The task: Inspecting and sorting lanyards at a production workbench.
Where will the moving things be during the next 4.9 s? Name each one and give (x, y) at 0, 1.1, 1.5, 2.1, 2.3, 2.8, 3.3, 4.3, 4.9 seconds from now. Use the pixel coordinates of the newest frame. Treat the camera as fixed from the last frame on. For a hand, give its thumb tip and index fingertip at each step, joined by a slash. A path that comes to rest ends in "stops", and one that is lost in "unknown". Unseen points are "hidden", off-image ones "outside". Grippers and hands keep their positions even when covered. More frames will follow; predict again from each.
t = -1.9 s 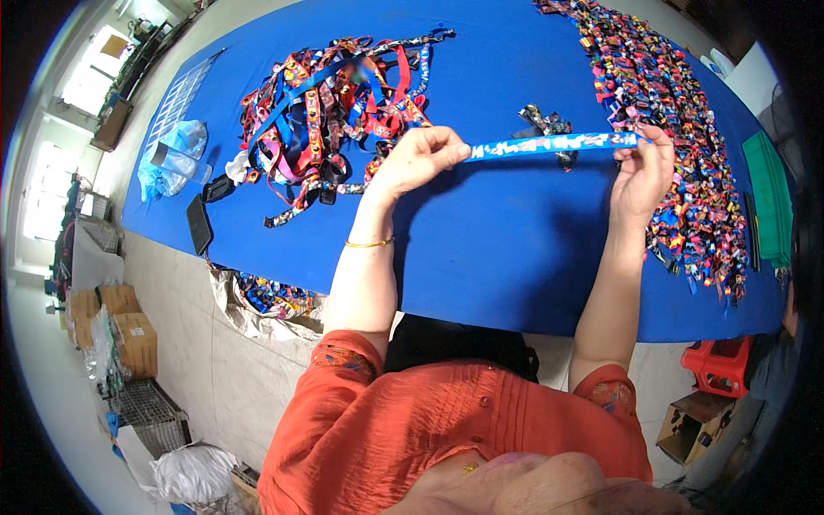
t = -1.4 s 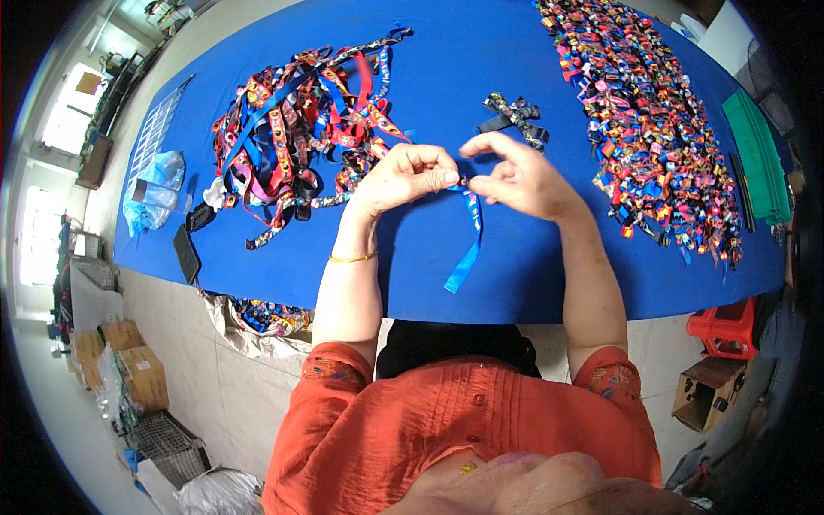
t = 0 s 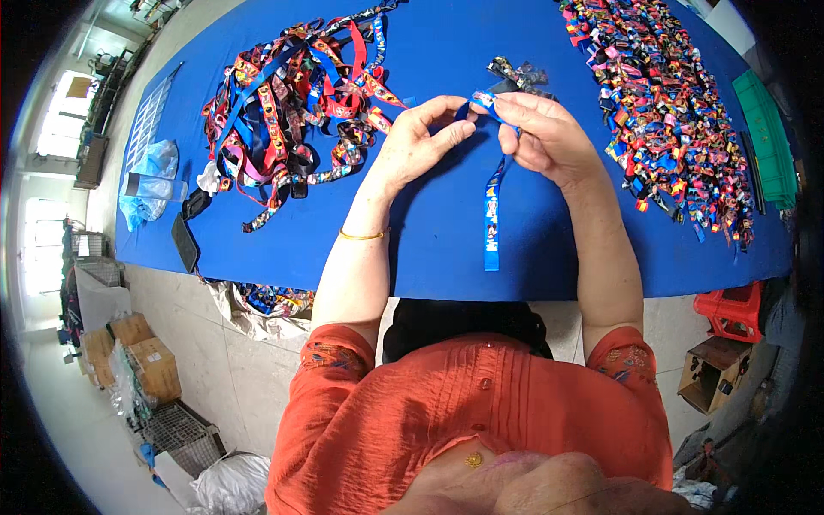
blue printed ribbon: (494, 142) (489, 157) (491, 155) (490, 150) (491, 150) (497, 137) (491, 145) (487, 147) (470, 122)
left hand: (472, 127)/(473, 110) (466, 121)/(466, 118) (474, 129)/(475, 126) (473, 122)/(477, 130) (477, 125)/(479, 134) (458, 150)/(464, 141) (474, 123)/(474, 106) (470, 115)/(472, 127) (427, 91)/(429, 97)
right hand: (502, 101)/(485, 111) (479, 122)/(480, 130) (480, 124)/(485, 130) (480, 125)/(484, 129) (481, 121)/(484, 127) (507, 94)/(508, 102) (483, 113)/(485, 120) (475, 125)/(479, 128) (475, 142)/(473, 130)

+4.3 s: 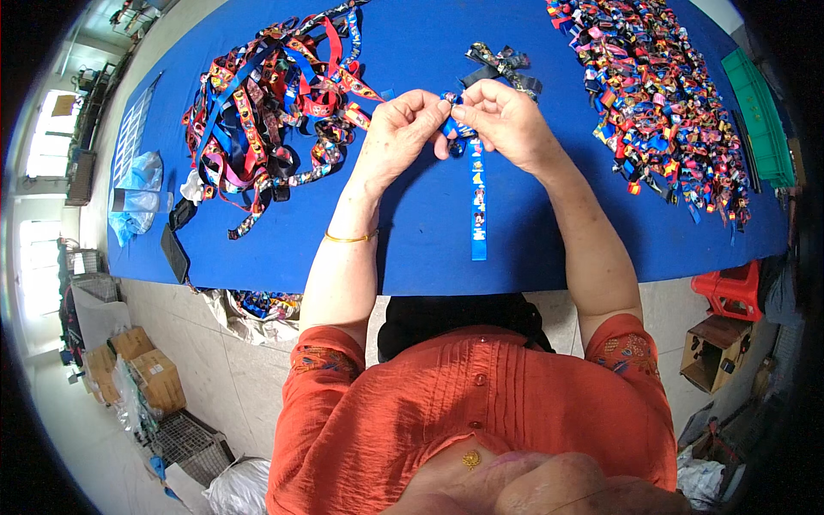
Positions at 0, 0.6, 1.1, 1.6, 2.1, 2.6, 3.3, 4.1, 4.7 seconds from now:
blue printed ribbon: (469, 135) (450, 111) (441, 112) (435, 130) (451, 127) (456, 124) (455, 119) (455, 114) (467, 124)
left hand: (448, 104)/(452, 115) (402, 82)/(405, 88) (399, 90)/(403, 92) (421, 114)/(418, 118) (428, 114)/(429, 120) (445, 121)/(446, 128) (429, 95)/(434, 99) (432, 93)/(439, 106) (458, 109)/(459, 120)
right hand: (455, 113)/(460, 116) (456, 131)/(454, 119) (466, 119)/(459, 106) (466, 119)/(457, 111) (460, 114)/(454, 109) (462, 109)/(450, 105) (471, 88)/(459, 84) (475, 87)/(468, 75) (466, 97)/(463, 91)

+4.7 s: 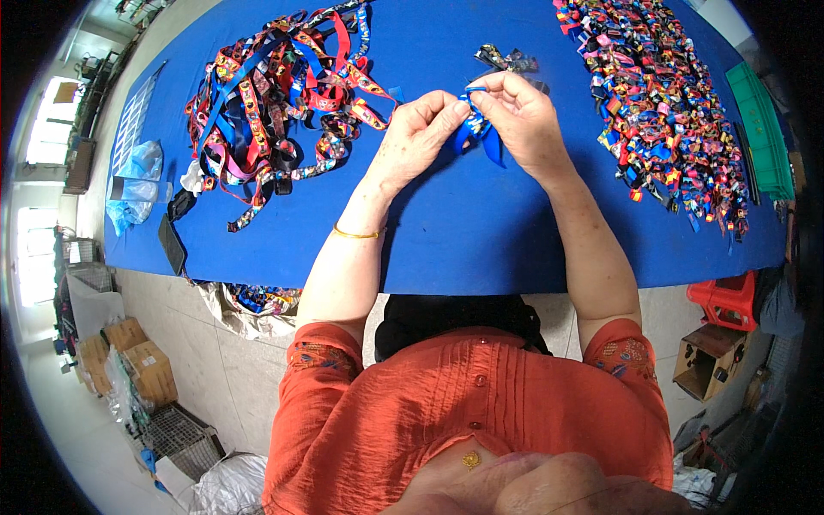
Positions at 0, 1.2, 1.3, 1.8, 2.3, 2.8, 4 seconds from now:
blue printed ribbon: (475, 125) (456, 91) (457, 93) (458, 102) (458, 110) (458, 113) (468, 117)
left hand: (467, 109)/(467, 120) (424, 80)/(429, 89) (422, 81)/(426, 85) (428, 83)/(432, 89) (431, 85)/(434, 92) (432, 86)/(436, 90) (456, 105)/(460, 96)
right hand: (476, 97)/(472, 92) (492, 78)/(492, 69) (491, 78)/(492, 69) (490, 82)/(495, 63) (486, 90)/(489, 66) (479, 97)/(484, 74) (473, 102)/(474, 79)

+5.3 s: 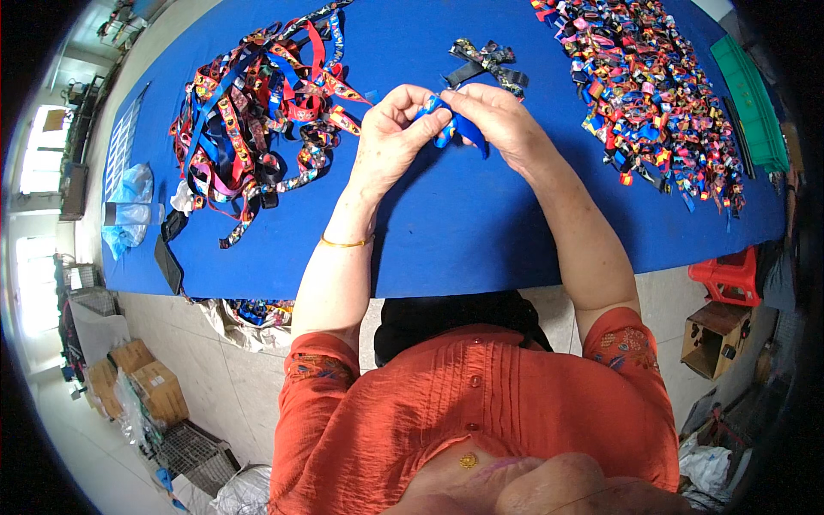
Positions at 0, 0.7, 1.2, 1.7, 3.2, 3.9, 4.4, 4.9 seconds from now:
blue printed ribbon: (448, 122) (425, 105) (422, 109) (430, 109) (436, 105) stops
left hand: (447, 115)/(440, 105) (425, 101)/(421, 98) (418, 96)/(417, 96) (432, 116)/(422, 106) (442, 116)/(419, 114) (443, 108)/(417, 110) stops
right hand: (446, 95)/(447, 119) (444, 106)/(447, 98) (441, 122)/(446, 106) (442, 120)/(446, 93) (449, 110)/(452, 115) (453, 108)/(452, 119) (447, 112)/(441, 114) (446, 115)/(441, 118)

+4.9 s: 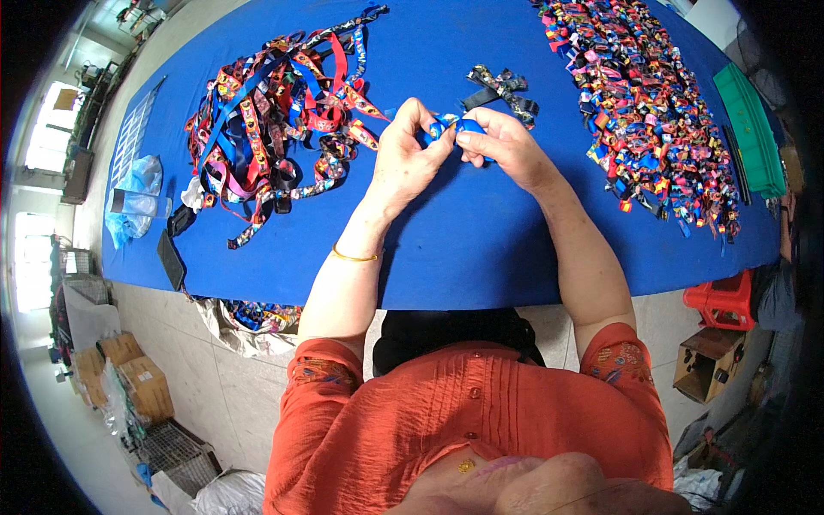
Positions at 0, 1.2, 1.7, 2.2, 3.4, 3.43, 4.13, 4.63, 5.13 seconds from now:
blue printed ribbon: (451, 125) (451, 127) (457, 130) (468, 141) (467, 127) (467, 126) (450, 113) (451, 118) (445, 126)
left hand: (454, 132)/(433, 133) (447, 132)/(427, 133) (444, 139)/(434, 136) (449, 147)/(447, 143) (456, 144)/(449, 141) (457, 142)/(451, 138) (436, 120)/(441, 112) (435, 115)/(432, 102) (433, 111)/(428, 116)
right hand: (461, 138)/(455, 140) (456, 140)/(450, 135) (469, 119)/(462, 133) (467, 130)/(459, 134) (475, 112)/(470, 116) (477, 110)/(471, 113) (470, 111)/(470, 109) (469, 109)/(469, 110) (469, 114)/(458, 116)

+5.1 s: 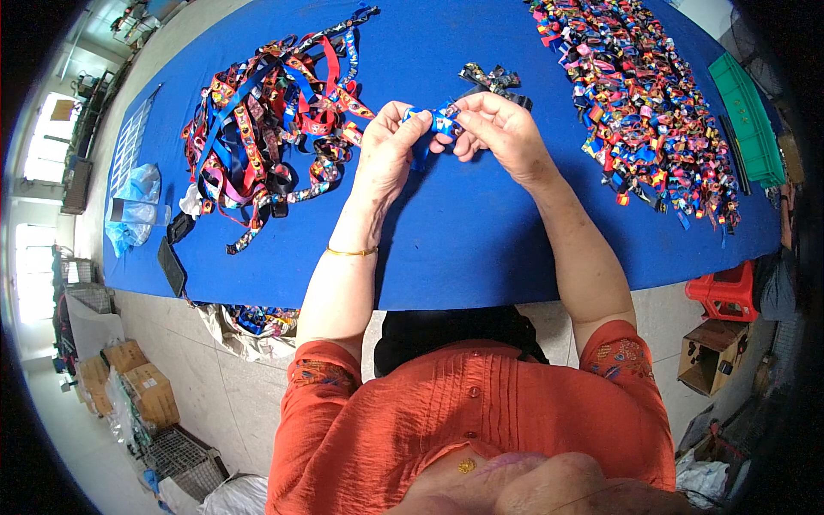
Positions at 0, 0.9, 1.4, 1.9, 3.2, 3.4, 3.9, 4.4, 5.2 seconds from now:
left hand: (426, 110)/(421, 116) (437, 122)/(422, 126) (428, 117)/(426, 124) (413, 109)/(421, 120) (442, 123)/(446, 123) (441, 122)/(442, 123) (435, 111)/(440, 122) (412, 102)/(414, 107) (432, 115)/(442, 120)
right hand: (461, 113)/(451, 114) (468, 109)/(466, 107) (458, 118)/(455, 121) (466, 107)/(461, 110) (464, 114)/(464, 115) (468, 113)/(467, 111) (458, 116)/(460, 120) (455, 115)/(451, 124) (465, 108)/(451, 111)

